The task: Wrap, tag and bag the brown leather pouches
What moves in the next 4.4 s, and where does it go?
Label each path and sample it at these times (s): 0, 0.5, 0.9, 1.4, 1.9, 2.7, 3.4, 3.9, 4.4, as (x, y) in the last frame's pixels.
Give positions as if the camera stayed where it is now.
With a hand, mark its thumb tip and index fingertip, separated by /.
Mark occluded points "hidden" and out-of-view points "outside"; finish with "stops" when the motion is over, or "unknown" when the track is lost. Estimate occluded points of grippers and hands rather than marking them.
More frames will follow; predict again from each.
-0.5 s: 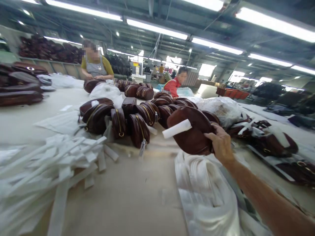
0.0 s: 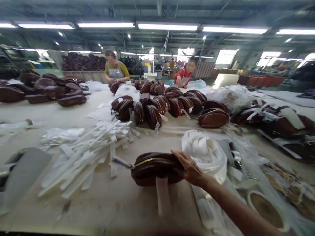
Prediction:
brown leather pouch: (157, 169) (162, 163) (160, 163) (160, 163) (162, 164) (166, 162) (157, 163) (145, 167) (157, 161)
wide white wrapping band: (162, 195) (163, 191) (162, 188) (163, 185) (166, 182) (165, 186) hidden hidden (156, 184)
narrow white foam strip: hidden hidden hidden hidden hidden hidden (132, 130) (132, 129) (161, 148)
right hand: (175, 166)/(170, 152) (159, 164)/(153, 156) (164, 161)/(164, 153) (165, 155)/(167, 154) (161, 157)/(166, 154) (252, 193)/(250, 191) (135, 138)/(133, 136) (132, 129)/(135, 131) (179, 152)/(175, 152)

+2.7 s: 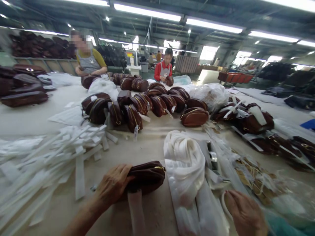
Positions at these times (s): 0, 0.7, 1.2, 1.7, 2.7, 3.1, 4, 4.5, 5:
brown leather pouch: (140, 178) (132, 178) (120, 182) (128, 180) (133, 181) (133, 180) (134, 179) (141, 188) (140, 190)
wide white wrapping band: (136, 211) hidden hidden (124, 214) (132, 216) (135, 210) (133, 209) (128, 213) (125, 216)
narrow white foam strip: hidden (105, 139) (104, 138) (136, 160) (140, 169) (134, 171) (137, 169) (142, 173) hidden
left hand: (133, 173)/(133, 168) (141, 177)/(132, 174) (141, 172)/(137, 172) (129, 182)/(132, 176) (136, 174)/(134, 172) (136, 173)/(138, 162) (136, 174)/(136, 164) (135, 179)/(136, 170) (139, 188)/(137, 175)
right hand: (225, 198)/(224, 193) (108, 148)/(106, 146) (104, 138)/(108, 140) (155, 164)/(152, 164) (150, 173)/(147, 161) (143, 173)/(138, 165) (168, 151)/(170, 154) (149, 160)/(147, 159) (138, 173)/(131, 177)

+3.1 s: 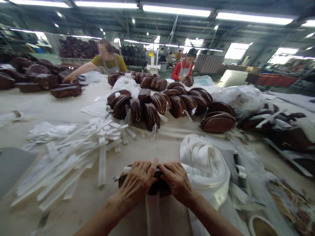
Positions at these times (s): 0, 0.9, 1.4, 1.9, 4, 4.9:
brown leather pouch: (152, 180) (153, 179) (159, 190) (159, 192) (151, 184) (151, 185)
wide white wrapping band: (153, 212) (152, 211) (146, 212) (144, 215) (153, 187) (155, 190)
narrow white foam strip: (154, 170) (157, 169) (160, 174) hidden (146, 165) (146, 165)
left hand: (155, 172)/(158, 162) (156, 175)/(156, 164) (153, 178)/(155, 170) (157, 189)/(155, 174) (153, 166)/(155, 163) (152, 166)/(151, 163)
right hand: (162, 174)/(157, 166) (185, 155)/(186, 158) (167, 162)/(164, 160) (159, 174)/(151, 177) unknown

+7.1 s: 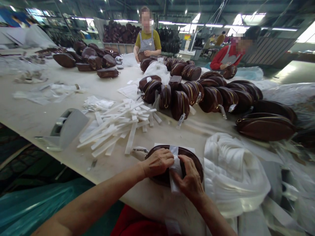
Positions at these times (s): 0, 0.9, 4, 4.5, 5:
brown leather pouch: (174, 167) (175, 165) (180, 158) (176, 155) (175, 155)
wide white wrapping band: (175, 168) (175, 168) (179, 162) (176, 159) (175, 157)
white foam strip: hidden hidden outside (193, 180) (179, 174)
left hand: (173, 162)/(171, 165) (167, 178)/(174, 171) (166, 167)/(182, 172) (161, 169)/(177, 163) (159, 174)/(176, 162)
right hand: (174, 168)/(178, 157) (186, 182)/(171, 171) outside (168, 175)/(166, 178) (161, 168)/(160, 171)

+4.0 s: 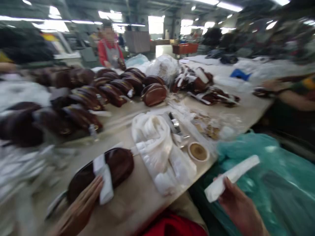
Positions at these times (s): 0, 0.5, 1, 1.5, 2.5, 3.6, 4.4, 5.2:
wide white wrapping band: (103, 178) (102, 177) (101, 176) (102, 177) (97, 173) (97, 171) (104, 175) (100, 177)
white foam strip: (232, 178) (125, 178) (116, 185) (117, 182) (92, 200) stops
left hand: (93, 197)/(107, 186) (94, 203)/(102, 181) (96, 209)/(101, 180) (103, 202)/(101, 180) (99, 195)/(102, 186) (107, 192)/(103, 180) (110, 193)/(108, 180) (108, 190)/(106, 181)
right hand: (219, 181)/(219, 180) (97, 203)/(102, 206) (93, 202)/(94, 206) (110, 189)/(114, 193) (107, 188)/(101, 178) (108, 190)/(100, 181) (122, 200)/(115, 202) (109, 169)/(99, 171)

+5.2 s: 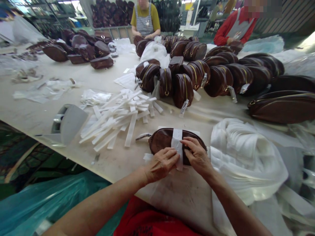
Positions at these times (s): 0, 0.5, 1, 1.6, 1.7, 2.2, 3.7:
right hand: (186, 149)/(179, 143) (184, 148)/(176, 144) (184, 138)/(176, 132) (181, 136)/(174, 134) (181, 137)/(174, 136) (181, 144)/(175, 144) (181, 167)/(172, 160)

